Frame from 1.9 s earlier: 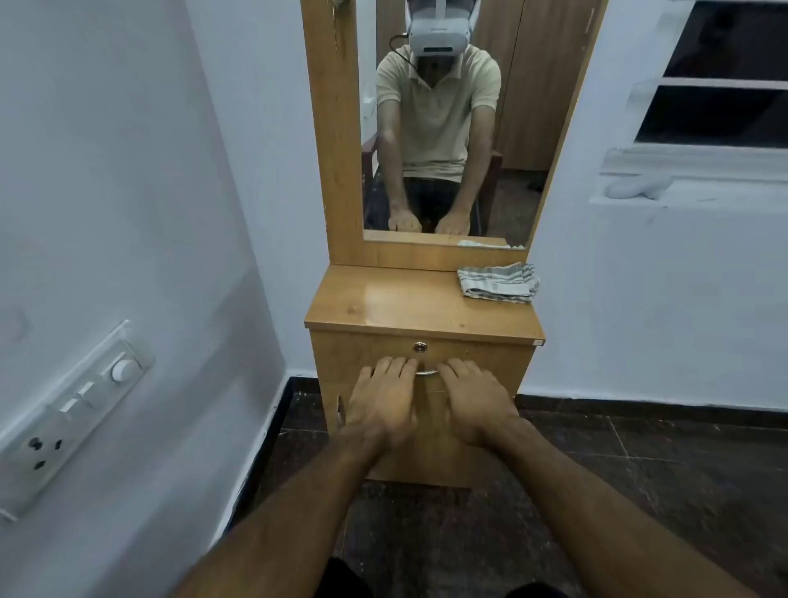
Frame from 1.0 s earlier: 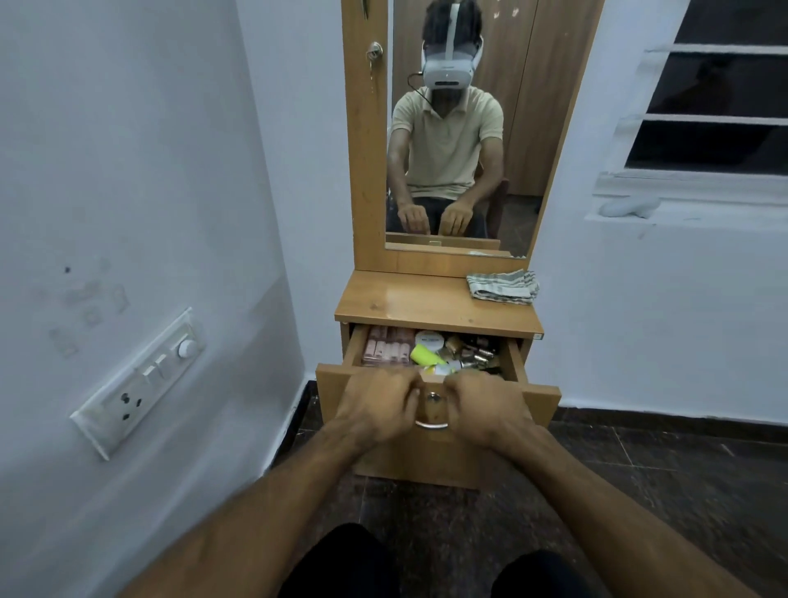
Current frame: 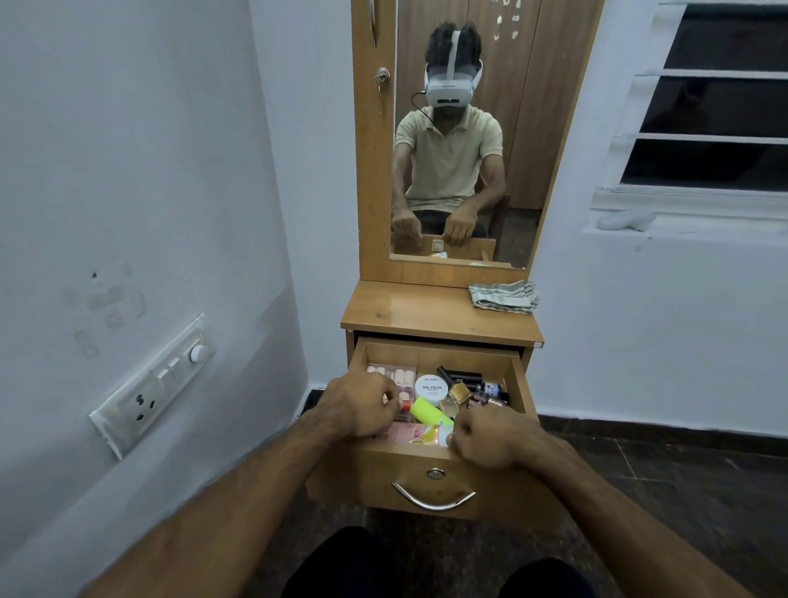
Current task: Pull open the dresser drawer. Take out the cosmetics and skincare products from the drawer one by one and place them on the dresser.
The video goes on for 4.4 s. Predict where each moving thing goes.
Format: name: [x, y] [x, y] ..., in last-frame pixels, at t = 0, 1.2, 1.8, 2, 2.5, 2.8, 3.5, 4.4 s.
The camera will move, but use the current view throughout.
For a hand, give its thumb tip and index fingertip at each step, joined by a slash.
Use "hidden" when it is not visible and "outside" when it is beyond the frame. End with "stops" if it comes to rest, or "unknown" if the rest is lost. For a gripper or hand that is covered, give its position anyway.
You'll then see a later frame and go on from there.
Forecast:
pink and red lip balm: [405, 404] [430, 346] [419, 349] [413, 350] [416, 354] [416, 354] [452, 288] [439, 290]
left hand: [398, 398]/[395, 402] [411, 373]/[419, 352] [408, 362]/[411, 345] [403, 359]/[407, 337] [406, 358]/[412, 337] [402, 358]/[411, 334] [396, 356]/[400, 336] [393, 371]/[403, 358]
right hand: [448, 435]/[455, 442] [433, 361]/[436, 348] [429, 369]/[428, 354] [423, 368]/[425, 360] [418, 376]/[426, 362] [416, 378]/[422, 361] [444, 306]/[452, 294] [416, 406]/[424, 395]

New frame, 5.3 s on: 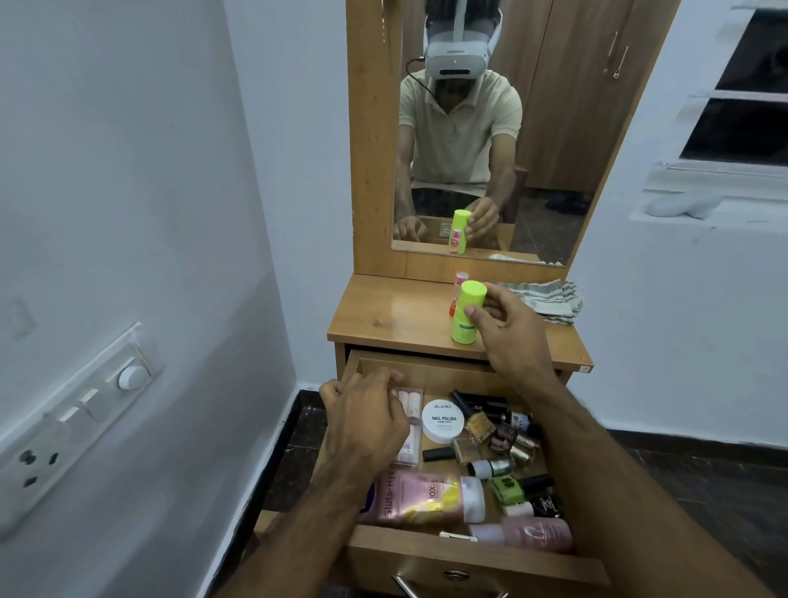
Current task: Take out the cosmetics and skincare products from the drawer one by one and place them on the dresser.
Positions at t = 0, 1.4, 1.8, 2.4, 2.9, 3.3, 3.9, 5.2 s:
clear box of pink nails: [406, 424] [402, 410] [383, 309] [374, 293] [390, 294] stops
pink Vaseline tube: [420, 498] [420, 498] [420, 498] [420, 498] [420, 498] [406, 481] [384, 264] [359, 269]
round white jar: [442, 419] [442, 419] [442, 419] [442, 419] [442, 419] [442, 419] [442, 419] [423, 424]
left hand: [392, 391]/[402, 373] [383, 402]/[383, 387] [344, 311]/[341, 307] [351, 304]/[352, 288] [339, 315]/[329, 285] [350, 349]/[353, 335] [368, 314]/[353, 288] [396, 390]/[398, 369]
right hand: [468, 308]/[476, 285] [406, 427]/[409, 429] [406, 326]/[404, 328] [387, 307]/[397, 298] [383, 386]/[380, 378] [403, 513]/[395, 467] [368, 277]/[382, 255] [418, 443]/[424, 411]

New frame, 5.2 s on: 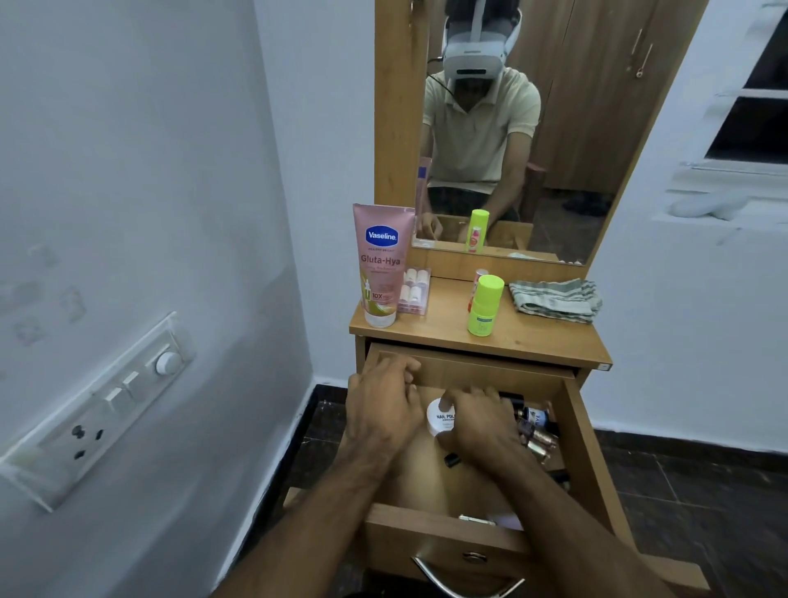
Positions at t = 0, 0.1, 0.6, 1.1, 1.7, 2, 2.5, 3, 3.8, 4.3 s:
round white jar: [442, 415] [441, 416] [434, 331] [430, 322] stops
beige nail polish with black cap: [454, 459] [454, 459] [454, 459] [454, 459] [478, 442] [508, 368] [521, 305] [522, 299] stops
yellow nail polish with black cap: [485, 411] [485, 411] [485, 411] [485, 411] [485, 411] [485, 411] [485, 411] [488, 409] [539, 321] [518, 307]
left hand: [416, 381]/[419, 361] [413, 381]/[419, 360] [395, 382]/[403, 355] [451, 422]/[452, 413] [462, 437]/[448, 440] [451, 392]/[450, 396] [456, 409]/[457, 406] [451, 413]/[454, 408] [439, 403]/[442, 399] [440, 404]/[444, 402]
right hand: [437, 434]/[442, 404] [435, 431]/[441, 404] [426, 345]/[435, 328] [473, 365]/[460, 358] [473, 441]/[460, 420] [487, 375]/[486, 364] [516, 318]/[522, 297] [477, 425]/[485, 402] [542, 338]/[542, 317] [526, 328]/[545, 318]

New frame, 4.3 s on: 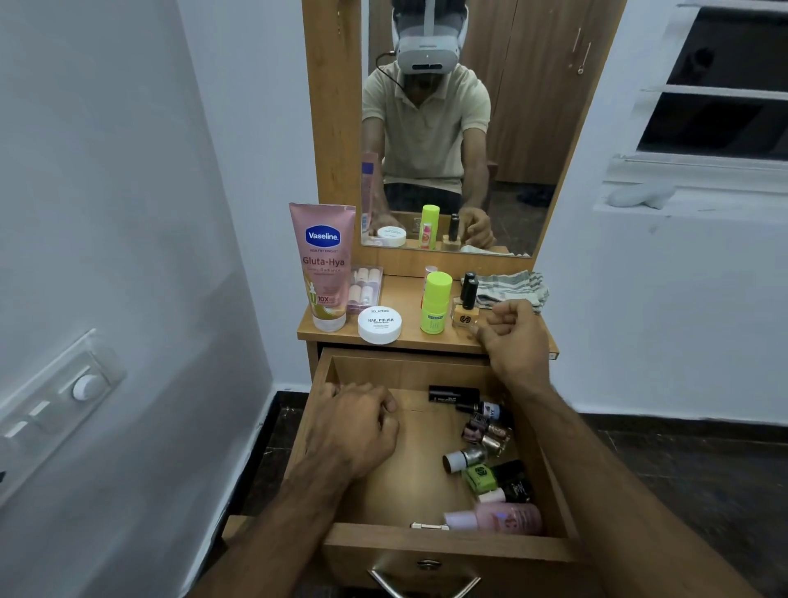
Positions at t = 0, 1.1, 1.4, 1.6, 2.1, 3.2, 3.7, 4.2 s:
neon green bottle: [436, 302] [436, 302] [436, 302] [436, 302] [436, 302] [423, 294] [410, 272] [409, 261]
black lipstick tube: [453, 395] [414, 386] [449, 329] [438, 318] [431, 309] stops
left hand: [392, 407]/[397, 404] [414, 418]/[400, 355] [402, 414]/[400, 360] [399, 411]/[400, 363] [397, 410]/[401, 370] stops
right hand: [475, 323]/[492, 313] [412, 393]/[414, 369] [443, 340]/[457, 315] [434, 324]/[452, 297] [425, 325]/[451, 299] [419, 266]/[422, 261] [386, 252]/[396, 245] [436, 310]/[423, 296]

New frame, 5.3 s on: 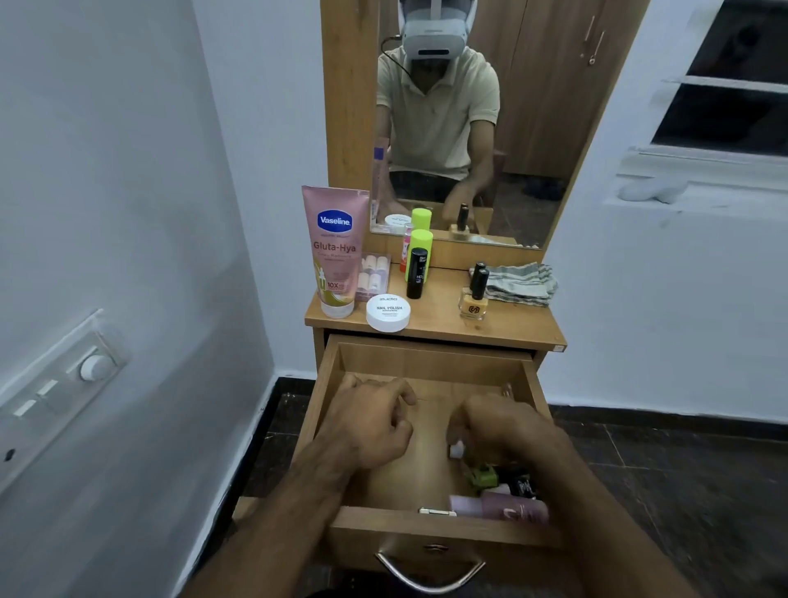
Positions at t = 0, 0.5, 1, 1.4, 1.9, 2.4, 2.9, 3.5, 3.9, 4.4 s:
small silver nail polish bottle: [461, 449] [436, 413] [428, 393] [445, 363] [433, 292] [423, 288] stops
dark bottle with pale blue label: [481, 409] [481, 409] [481, 409] [481, 409] [481, 409] [481, 409] [481, 409] [440, 383] [423, 388] [425, 380]
left hand: [407, 415]/[418, 397] [425, 426]/[429, 389] [429, 392]/[429, 378] [411, 368]/[414, 347] [408, 373]/[413, 346] [409, 388]/[417, 359] [414, 401]/[422, 379] [426, 402]/[425, 376] [428, 398]/[421, 379] [430, 390]/[413, 375]
right hand: [462, 458]/[449, 448] [433, 406]/[432, 396] [437, 413]/[425, 386] [437, 378]/[438, 366] [427, 298]/[431, 288] [419, 301]/[441, 272] [496, 391]/[490, 391] [442, 392]/[436, 377] [432, 377]/[425, 373] [422, 375]/[418, 369]

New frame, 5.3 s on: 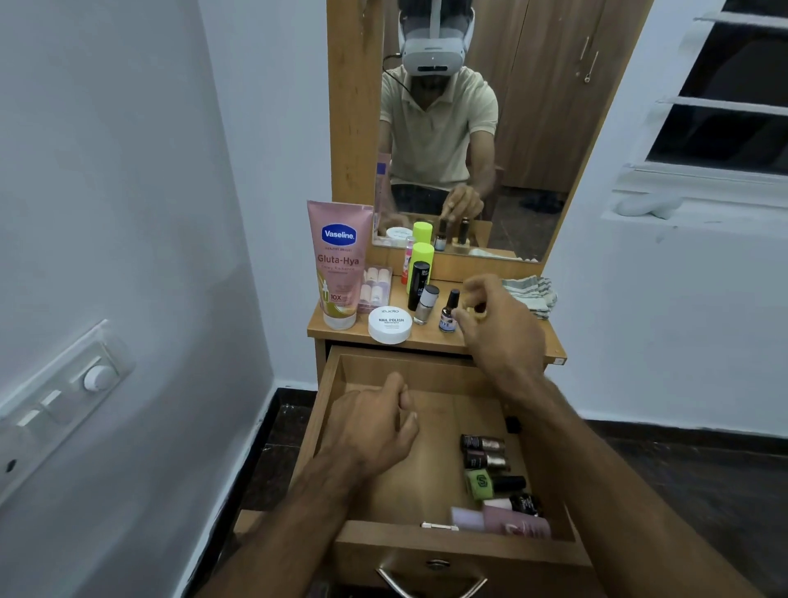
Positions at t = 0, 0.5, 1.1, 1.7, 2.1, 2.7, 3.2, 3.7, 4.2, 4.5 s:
small brown metallic nail polish: [483, 443] [465, 435] [430, 396] [432, 319] [426, 314] stops
small dark and gold nail polish: [485, 461] [485, 461] [485, 461] [485, 461] [485, 461] [453, 435] [434, 409] [441, 400] [448, 323] [441, 320]
left hand: [415, 411]/[405, 402] [411, 417]/[412, 407] [434, 415]/[419, 409] [429, 411]/[415, 389] [425, 411]/[415, 399] [422, 426]/[422, 404] [432, 412]/[418, 394] [430, 396]/[428, 376] [418, 390]/[418, 377] [420, 391]/[417, 378]
right hand: [453, 308]/[465, 286] [462, 434]/[453, 420] [431, 391]/[428, 384] [424, 320]/[442, 297] [434, 323]/[451, 312] [449, 440]/[449, 432] [439, 433]/[435, 407] [432, 427]/[429, 399] [441, 338]/[456, 318] [439, 332]/[451, 318]

